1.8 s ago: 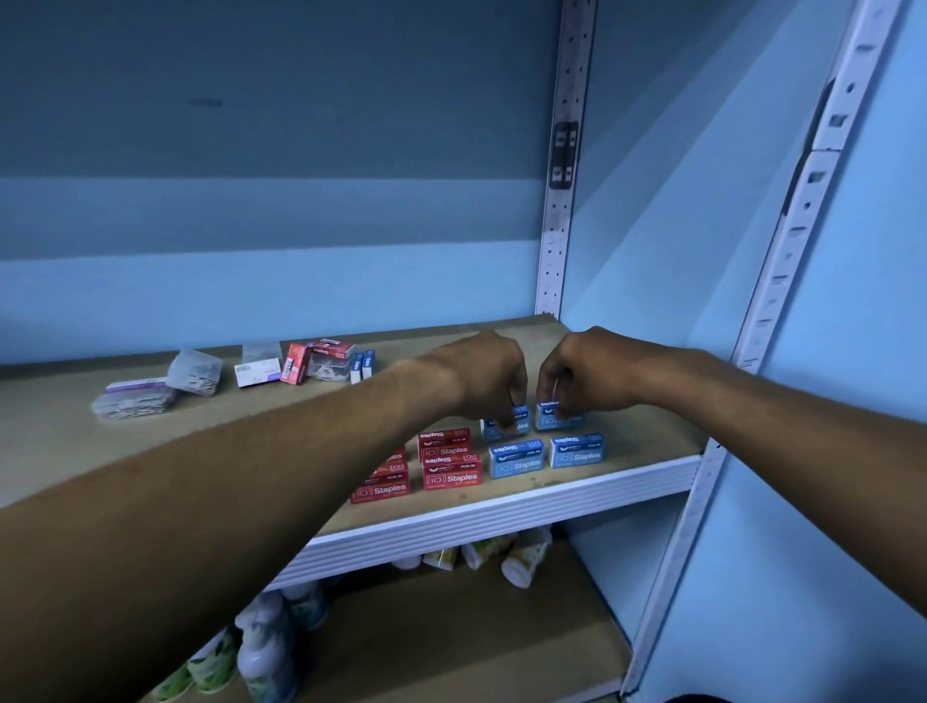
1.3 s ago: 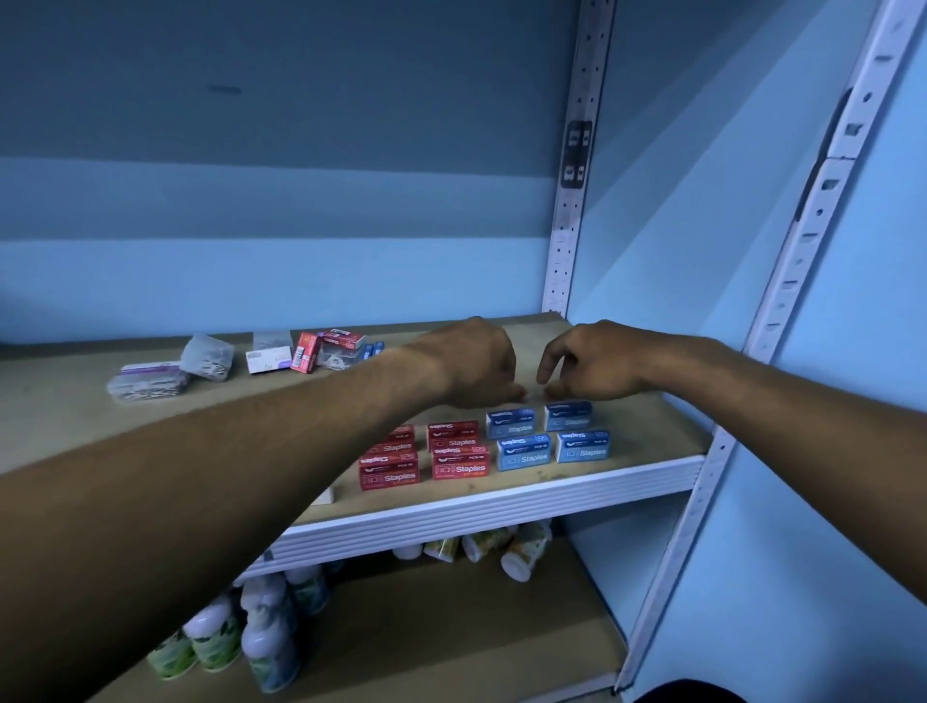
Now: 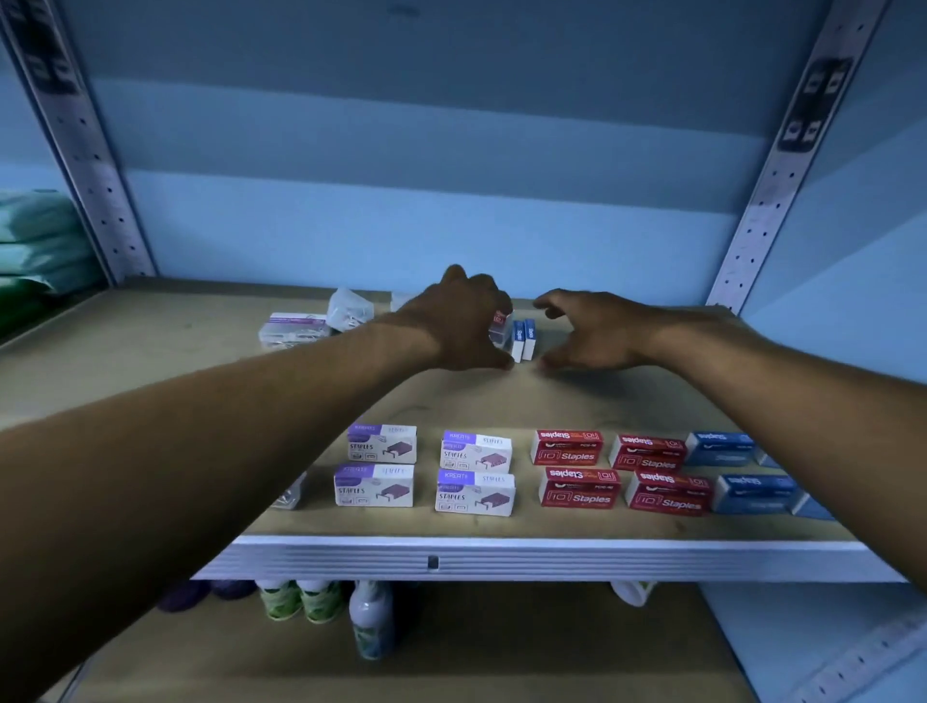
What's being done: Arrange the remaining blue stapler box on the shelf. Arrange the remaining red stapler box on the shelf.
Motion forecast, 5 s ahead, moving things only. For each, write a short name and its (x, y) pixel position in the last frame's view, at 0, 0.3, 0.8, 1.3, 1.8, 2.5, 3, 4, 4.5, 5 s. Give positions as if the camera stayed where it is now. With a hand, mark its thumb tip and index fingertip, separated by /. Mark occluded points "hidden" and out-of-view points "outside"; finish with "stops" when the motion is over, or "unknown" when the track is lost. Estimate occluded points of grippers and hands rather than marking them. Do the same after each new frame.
blue staples box: (517, 341) (517, 341) (523, 339) (523, 354) (510, 380) (540, 378) (652, 383) (688, 416) stops
blue staples box: (529, 341) (530, 338) (546, 335) (582, 366) (589, 388) (613, 382) (726, 381) (750, 419) stops
left hand: (515, 363)/(507, 318) (520, 349)/(515, 306) (540, 363)/(517, 324) (536, 364)/(517, 340) (486, 389)/(534, 377) (546, 376)/(560, 362) (662, 386)/(670, 369) (660, 393)/(661, 353) (485, 366)/(491, 323) (470, 353)/(460, 305)
right hand: (536, 362)/(535, 301) (526, 355)/(522, 307) (532, 360)/(531, 322) (583, 360)/(579, 354) (591, 389)/(589, 377) (620, 384)/(615, 373) (742, 385)/(725, 371) (710, 387)/(697, 361) (563, 364)/(553, 335) (479, 349)/(480, 282)

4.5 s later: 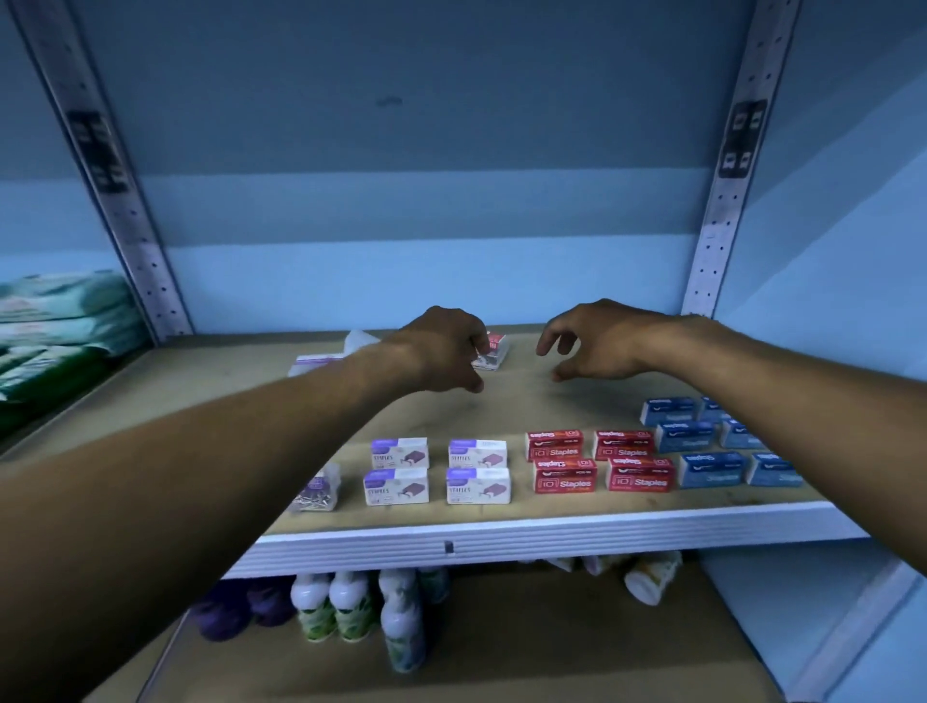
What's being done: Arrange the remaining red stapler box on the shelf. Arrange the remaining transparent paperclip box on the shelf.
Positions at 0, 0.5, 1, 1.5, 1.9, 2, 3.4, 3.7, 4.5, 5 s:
red staples box: (462, 347) (460, 348) (457, 349) (441, 353) (437, 376) (442, 374) (529, 401) (547, 413) stops
red staples box: (494, 341) (494, 341) (481, 348) (489, 352) (508, 385) (527, 380) (586, 401) (609, 412) stops
left hand: (481, 384)/(483, 347) (469, 375)/(457, 335) (457, 364)/(461, 341) (432, 346)/(451, 332) (431, 364)/(450, 354) (441, 372)/(448, 352) (530, 382)/(545, 381) (551, 398)/(562, 393) (481, 388)/(479, 368) (364, 386)/(367, 342)
right hand: (546, 377)/(537, 353) (477, 371)/(473, 314) (483, 356)/(483, 342) (492, 349)/(492, 347) (511, 375)/(503, 373) (522, 378)/(503, 369) (581, 392)/(556, 388) (602, 405)/(581, 398) (578, 363)/(560, 370) (503, 363)/(469, 327)

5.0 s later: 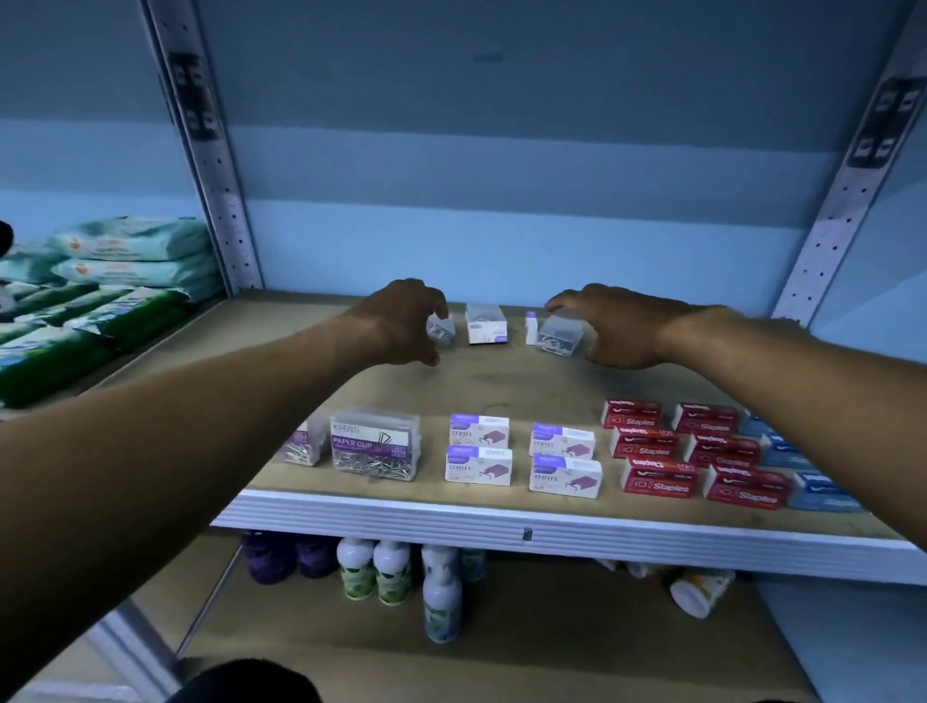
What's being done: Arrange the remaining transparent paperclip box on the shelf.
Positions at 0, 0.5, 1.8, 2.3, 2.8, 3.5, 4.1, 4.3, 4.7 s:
transparent paperclip box: (394, 335) (405, 336) (446, 365) (450, 367) (440, 371) (359, 356) (280, 388) (286, 387) (305, 381)
transparent paperclip box: (561, 335) (552, 338) (550, 358) (551, 344) (534, 376) (471, 364) (389, 389) (383, 389) (393, 394)
left hand: (437, 358)/(442, 312) (408, 353)/(401, 310) (454, 381)/(453, 336) (454, 370)/(456, 339) (449, 374)/(451, 346) (380, 356)/(382, 332) (312, 388)/(321, 364) (312, 384)/(326, 359) (361, 331)/(364, 303)
right hand: (585, 350)/(550, 308) (582, 347)/(539, 313) (554, 335)/(541, 354) (545, 334)/(529, 323) (513, 372)/(496, 323) (463, 362)/(451, 340) (376, 389)/(367, 369) (366, 390)/(361, 369) (472, 302)/(447, 313)

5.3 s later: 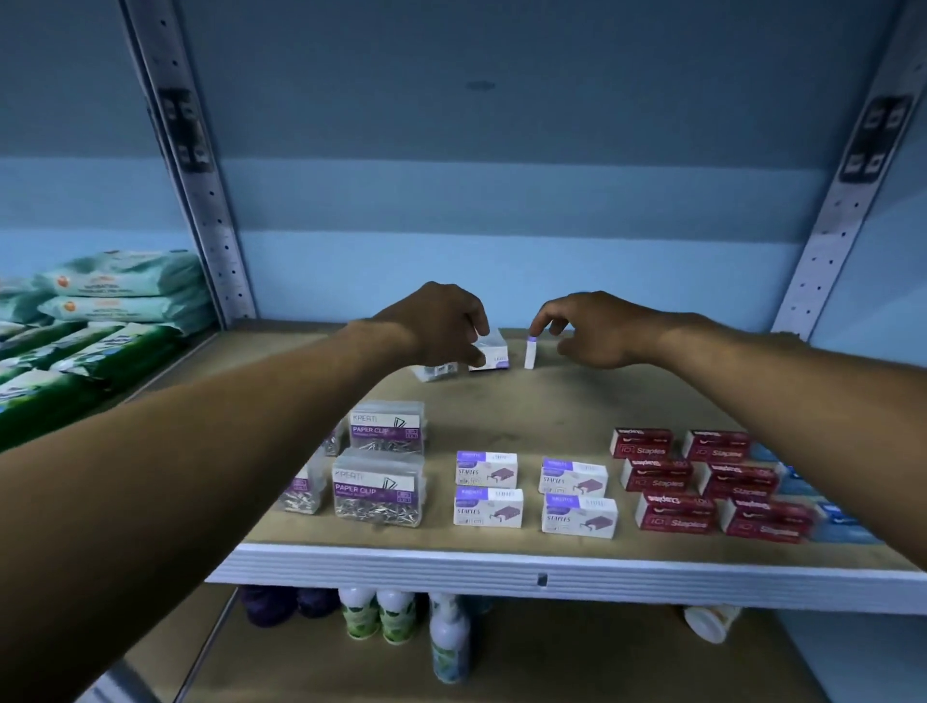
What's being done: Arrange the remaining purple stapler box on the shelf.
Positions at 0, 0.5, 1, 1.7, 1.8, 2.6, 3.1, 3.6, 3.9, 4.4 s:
purple and white staples box: (492, 357) (497, 356) (497, 357) (474, 381) (477, 388) (488, 422) (489, 411) (493, 424) (492, 435) (489, 436)
purple and white staples box: (530, 352) (531, 352) (538, 351) (545, 368) (549, 376) (561, 421) (563, 421) (566, 424) (566, 438) (566, 438)
left hand: (483, 358)/(484, 334) (494, 365)/(501, 340) (489, 366)/(494, 347) (491, 374)/(486, 363) (491, 379)/(483, 370) (515, 414)/(493, 413) (480, 420)/(518, 407) (511, 436)/(515, 412) (512, 444)/(510, 423) (487, 398)/(495, 367)
right hand: (569, 343)/(533, 339) (548, 350)/(514, 340) (535, 350)/(524, 352) (548, 371)/(531, 354) (551, 380)/(532, 362) (561, 436)/(535, 406) (555, 423)/(539, 400) (562, 424)/(548, 411) (563, 438)/(548, 426) (523, 380)/(524, 367)

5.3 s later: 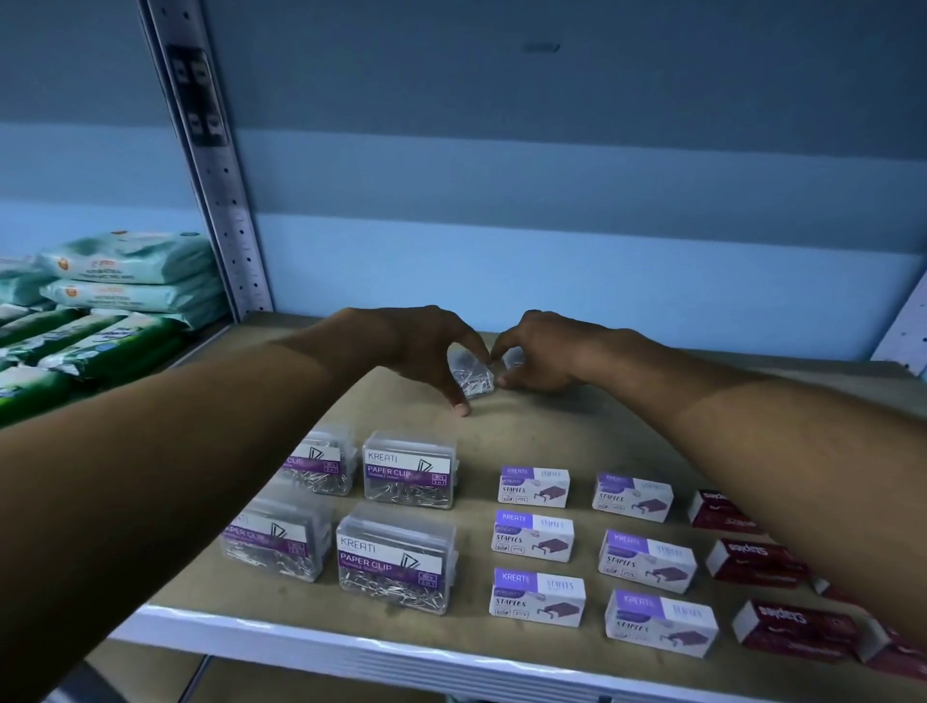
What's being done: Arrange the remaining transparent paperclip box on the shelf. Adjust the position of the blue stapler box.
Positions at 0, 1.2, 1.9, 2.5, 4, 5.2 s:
transparent paperclip box: (471, 374) (459, 419) (443, 411) (325, 393) (398, 453) hidden
transparent paperclip box: (513, 358) (567, 407) (554, 415) (442, 388) (419, 407) (419, 407)
left hand: (472, 406)/(492, 359) (512, 390)/(448, 389) (452, 405)/(463, 378) (340, 387)/(362, 356) outside outside
right hand: (497, 377)/(491, 355) (580, 376)/(549, 373) (546, 418)/(531, 401) (423, 390)/(413, 374) outside outside

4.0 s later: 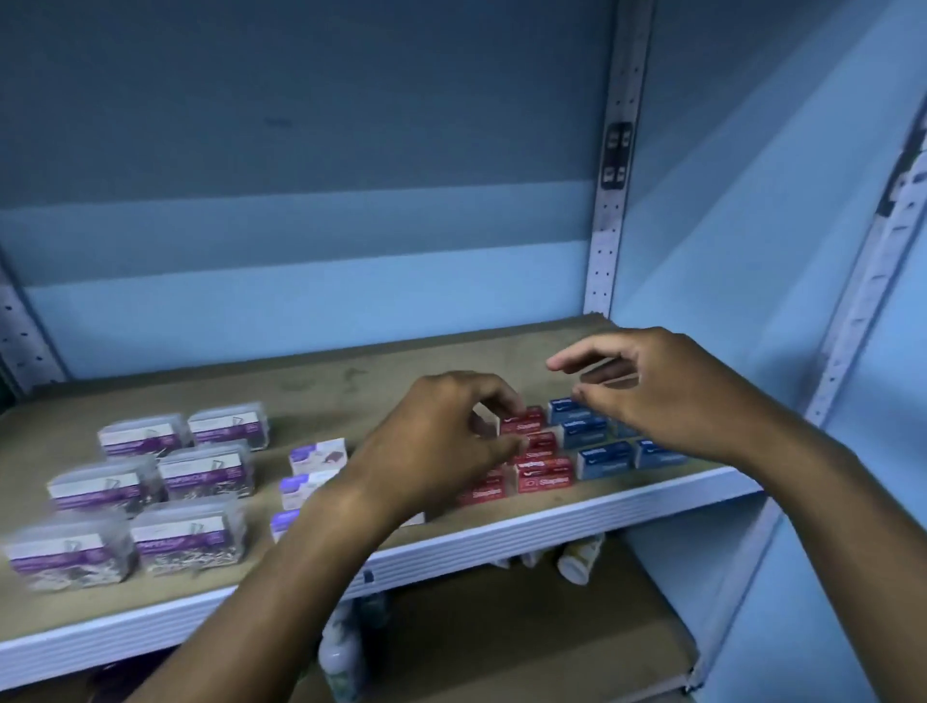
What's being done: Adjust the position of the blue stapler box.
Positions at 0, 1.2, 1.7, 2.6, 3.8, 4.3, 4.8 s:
blue staples box: (584, 432) (584, 432) (584, 432) (599, 422) (612, 444) (615, 445) (607, 445)
blue staples box: (624, 428) (624, 428) (624, 428) (635, 418) (655, 440) stops
left hand: (527, 440)/(529, 410) (627, 461)/(637, 430) (639, 426)/(636, 396) (615, 411)/(616, 397) (643, 443)/(629, 421) (644, 451)/(628, 425) (599, 407)/(594, 376)
right hand: (567, 393)/(542, 369) (657, 457)/(633, 435) (673, 414)/(648, 395) (647, 408)/(627, 397) (666, 435)/(634, 409) (658, 456)/(630, 426) (629, 392)/(611, 371)

